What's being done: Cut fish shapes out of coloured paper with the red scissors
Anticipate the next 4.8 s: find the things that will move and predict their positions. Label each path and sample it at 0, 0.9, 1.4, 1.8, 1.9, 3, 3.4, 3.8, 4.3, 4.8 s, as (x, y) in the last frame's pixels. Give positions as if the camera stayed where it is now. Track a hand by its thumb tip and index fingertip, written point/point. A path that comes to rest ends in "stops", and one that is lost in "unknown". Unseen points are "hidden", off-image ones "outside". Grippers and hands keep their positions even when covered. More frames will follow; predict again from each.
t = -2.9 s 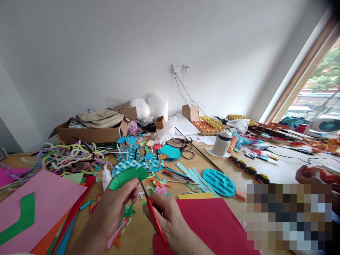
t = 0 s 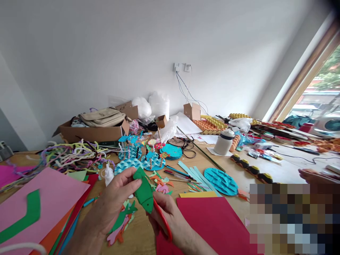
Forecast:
red scissors: (160, 212) (160, 218) (160, 220) (161, 220) (161, 220) (158, 215) (156, 212) stops
green paper fish: (143, 191) (145, 190) (146, 190) (147, 193) (148, 193) (144, 197) (142, 199) (142, 201) (136, 204) (131, 205)
right hand: (144, 200)/(150, 217) (144, 202)/(149, 216) (144, 199)/(148, 216) (145, 199)/(143, 211) (146, 199)/(147, 214) (144, 200)/(152, 215) (144, 201)/(150, 216) (145, 200)/(152, 216) (144, 205)/(152, 218) (145, 208)/(152, 220)

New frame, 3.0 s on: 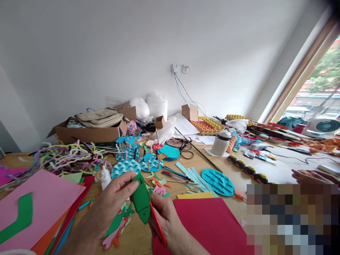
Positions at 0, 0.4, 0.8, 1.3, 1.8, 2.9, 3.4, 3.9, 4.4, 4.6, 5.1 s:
green paper fish: (141, 199) (139, 201) (139, 203) (132, 206) (127, 208) (122, 212) (121, 209) stops
left hand: (142, 180)/(139, 191) (141, 180)/(141, 185) (141, 181)/(138, 191) (138, 182)/(136, 191) (138, 184)/(135, 189) (136, 188)/(129, 198) (136, 187)/(131, 195) (138, 189)/(131, 197) unknown
right hand: (141, 202)/(148, 218) (140, 203)/(147, 219) (141, 202)/(149, 219) (141, 208)/(149, 220) (141, 210)/(149, 223) stops

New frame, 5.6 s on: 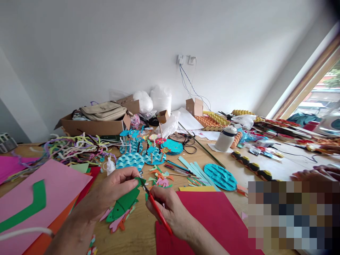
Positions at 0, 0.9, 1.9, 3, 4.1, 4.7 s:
red scissors: (156, 205) (156, 206) (156, 205) (160, 203) (174, 207) (186, 198)
green paper fish: (126, 200) (125, 197) (126, 198) (126, 196) (118, 205) (119, 207)
left hand: (144, 181)/(138, 188) (138, 181)/(135, 188) (141, 181)/(138, 188) (142, 183)/(139, 189) (125, 197)/(133, 191) (137, 221)/(148, 218)
right hand: (147, 200)/(157, 210) (145, 203)/(159, 211) (146, 200)/(157, 210) (151, 199)/(164, 208) (170, 199)/(174, 209) (183, 193)/(186, 197)

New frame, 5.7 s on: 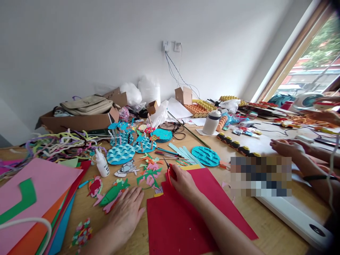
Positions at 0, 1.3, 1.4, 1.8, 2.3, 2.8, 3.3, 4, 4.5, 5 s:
red scissors: (169, 174) (168, 179) (167, 182) (162, 183) (167, 179) (170, 173) (181, 172) (185, 209) (279, 228) (207, 226)
red paper sheet: (193, 208) (193, 208) (193, 208) (193, 208) (193, 210) (185, 206) (182, 205) (217, 241) (203, 237) (188, 220)
left hand: (142, 205)/(146, 192) (151, 206)/(155, 198) (151, 206)/(155, 199) (156, 207)/(156, 195) (154, 193)/(157, 192) (165, 201)/(166, 194) (161, 190)/(162, 185) (175, 244)/(175, 245) (167, 250)/outside (147, 190)/(145, 186)
right hand: (170, 173)/(170, 174) (169, 178)/(168, 178) (168, 182)/(167, 182) (166, 185)/(164, 183) (170, 181)/(168, 182) (172, 176)/(169, 175) (179, 171)/(181, 175) (176, 200)/(176, 210) (281, 223)/(249, 217) (197, 213)/(200, 231)

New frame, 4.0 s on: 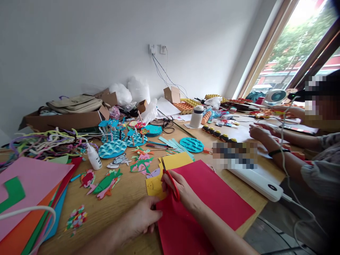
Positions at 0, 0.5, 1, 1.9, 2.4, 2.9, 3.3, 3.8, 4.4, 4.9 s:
red scissors: (171, 181) (223, 162) (183, 180) (177, 195) (177, 209) (177, 224) (177, 236) (178, 233) (175, 225) (176, 225)
red paper sheet: (199, 207) (185, 200) (174, 192) (200, 214) (172, 186) (174, 189) (173, 189) (173, 188) (170, 184) (169, 182)
left hand: (164, 212)/(164, 213) (154, 208)/(164, 214) (138, 171)/(136, 169) (169, 216)/(171, 211) (152, 191)/(154, 183) (155, 192)/(156, 182) (153, 192)/(153, 180) (156, 200)/(156, 193) (152, 198)/(149, 192) (148, 198)/(146, 187)
right hand: (162, 174)/(163, 184) (223, 158)/(207, 162) (175, 172)/(178, 186) (173, 187)/(166, 199) unknown

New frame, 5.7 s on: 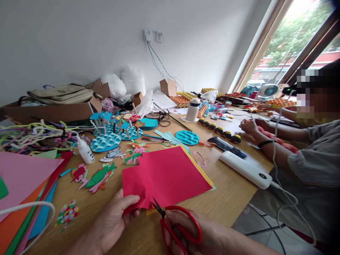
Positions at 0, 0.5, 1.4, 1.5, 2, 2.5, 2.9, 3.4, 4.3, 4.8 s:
red scissors: (171, 221) (169, 218) (171, 200) (171, 200) (179, 224) (175, 232) (173, 233) (170, 231) (167, 226) (169, 224)
red paper sheet: (164, 177) (166, 180) (168, 182) (168, 181) (165, 181) (164, 182) (163, 182) (163, 184) stops
left hand: (143, 197)/(141, 185) (147, 199)/(149, 189) (147, 209)/(150, 212) (149, 212)/(153, 215) (147, 214)/(152, 222) (143, 209)/(149, 206) (140, 204)/(143, 202) (137, 209)/(138, 205) (146, 212)/(144, 209) (146, 216)/(142, 209)
right hand: (165, 206)/(165, 242) (164, 205)/(164, 238) (167, 187)/(166, 212) (167, 187)/(166, 212) (171, 209)/(176, 244) (168, 218)/outside (165, 220)/outside (164, 214)/outside (162, 214)/(160, 246) (163, 208)/(162, 248)

